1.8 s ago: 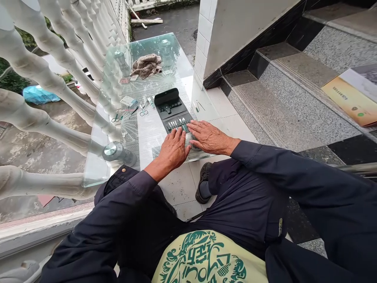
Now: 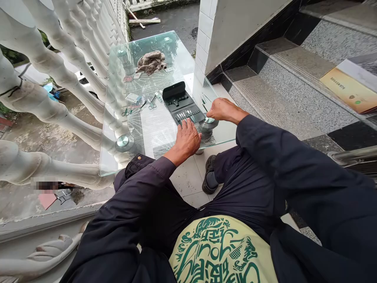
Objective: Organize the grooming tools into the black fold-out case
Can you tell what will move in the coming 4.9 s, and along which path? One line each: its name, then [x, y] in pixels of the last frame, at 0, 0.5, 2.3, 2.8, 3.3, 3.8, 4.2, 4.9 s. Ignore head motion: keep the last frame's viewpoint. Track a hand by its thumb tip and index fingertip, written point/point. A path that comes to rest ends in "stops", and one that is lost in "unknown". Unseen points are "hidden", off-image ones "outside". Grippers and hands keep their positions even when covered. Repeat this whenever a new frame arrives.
slim green grooming tool: [204, 113] [197, 100] stops
slim green grooming tool: [195, 113] [195, 113] [192, 117] [194, 119] [199, 126] [205, 103] [197, 101] hidden
right hand: [210, 117]/[212, 116] [201, 106]/[203, 102] [196, 121]/[198, 119] [199, 126]/[201, 126] [195, 129]/[201, 123] [201, 110]/[206, 105] [197, 108]/[201, 104] [200, 111]/[193, 103]

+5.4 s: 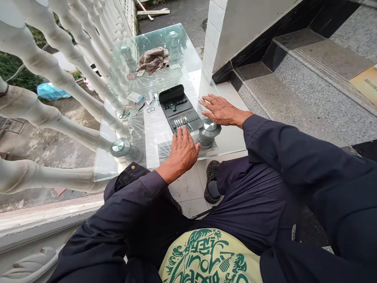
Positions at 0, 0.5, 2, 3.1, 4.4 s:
thin metal grooming tool: [188, 123] [188, 123] [188, 123] [184, 117] [190, 124]
left hand: [197, 143]/[187, 130] [194, 141]/[185, 125] [155, 108]/[158, 99] [179, 127]/[179, 116] [183, 125]/[183, 114]
right hand: [201, 113]/[198, 102] [196, 112]/[193, 104] [187, 118]/[183, 112] [185, 121]/[186, 120] [194, 128]/[197, 126]

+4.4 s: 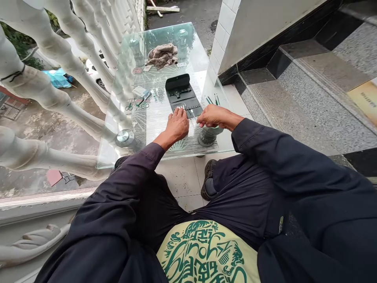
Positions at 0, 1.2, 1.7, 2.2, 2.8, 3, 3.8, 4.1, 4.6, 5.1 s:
black fold-out case: [182, 97] [182, 97] [182, 97] [182, 97] [182, 97] [182, 97] [182, 97] [175, 98] stops
thin metal grooming tool: [196, 119] hidden hidden hidden [205, 103] stops
steel-tipped manicure tool: [186, 110] [187, 110] [204, 101] [203, 102] stops
steel-tipped manicure tool: [183, 111] [183, 111] [183, 111] [183, 111] [183, 111] [193, 121] [190, 106] hidden hidden hidden
steel-tipped manicure tool: [181, 113] [181, 113] [181, 113] [181, 113] [181, 113] [181, 113] [181, 113] [179, 113] [180, 114] [198, 112]
left hand: [187, 120]/[188, 110] [186, 121]/[186, 111] [187, 121]/[184, 111] [184, 125]/[182, 113] [184, 123]/[182, 117] [184, 126]/[181, 116] [181, 127]/[181, 118] [181, 126]/[181, 123] stops
right hand: [198, 124]/[201, 122] [191, 116]/[193, 113] [207, 110]/[207, 109] [199, 107]/[201, 106] [187, 119]/[187, 115] [197, 124]/[196, 122] [189, 109]/[194, 105] [181, 116]/[186, 115] [184, 121]/[183, 115] [200, 120]/[201, 117]

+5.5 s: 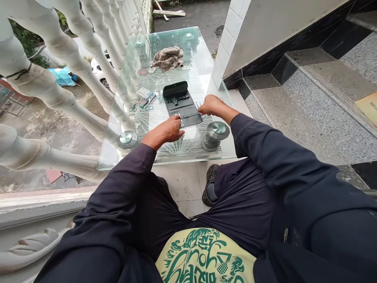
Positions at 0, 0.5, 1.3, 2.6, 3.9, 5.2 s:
steel-tipped manicure tool: [181, 121] [181, 121] hidden [198, 110] stops
left hand: [182, 132]/[179, 131] [176, 123]/[176, 127] unknown
right hand: [200, 115]/[201, 116] [187, 122]/[189, 120] unknown

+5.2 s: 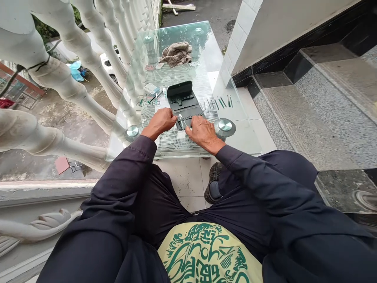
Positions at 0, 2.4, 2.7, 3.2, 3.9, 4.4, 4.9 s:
thin steel manicure pick: [184, 122] [185, 121] [189, 127] [207, 114] [204, 103] [205, 107] [205, 107]
left hand: [175, 117]/[173, 125] [180, 126]/[181, 121] [179, 126]/[181, 123] [182, 126]/[182, 122] [180, 133]/[180, 128] [180, 133]/[178, 128] [181, 132]/[178, 123]
right hand: [190, 127]/[191, 126] [191, 126]/[191, 124] [195, 131]/[194, 130] [212, 120]/[211, 123] [207, 111]/[207, 109] [211, 107]/[203, 99] [211, 117]/[204, 108]

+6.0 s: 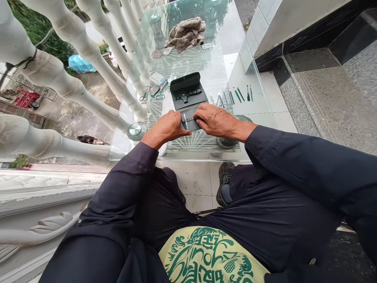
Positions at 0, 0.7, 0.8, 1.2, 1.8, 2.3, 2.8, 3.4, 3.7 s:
dark slim grooming tool: [183, 123] [183, 123] [183, 123] [183, 123] [185, 118] [185, 116] [176, 120] [166, 124] hidden
left hand: [186, 134]/[181, 125] [181, 131]/[176, 126] [181, 131]/[176, 126] [185, 132]/[177, 119] [179, 117]/[181, 115] [179, 115]/[182, 111] unknown
right hand: [197, 119]/[193, 123] [200, 127]/[198, 130] [200, 126]/[201, 132] [200, 126]/[206, 132] [197, 127]/[199, 134] [197, 128]/[199, 135] [199, 127]/[196, 134] stops

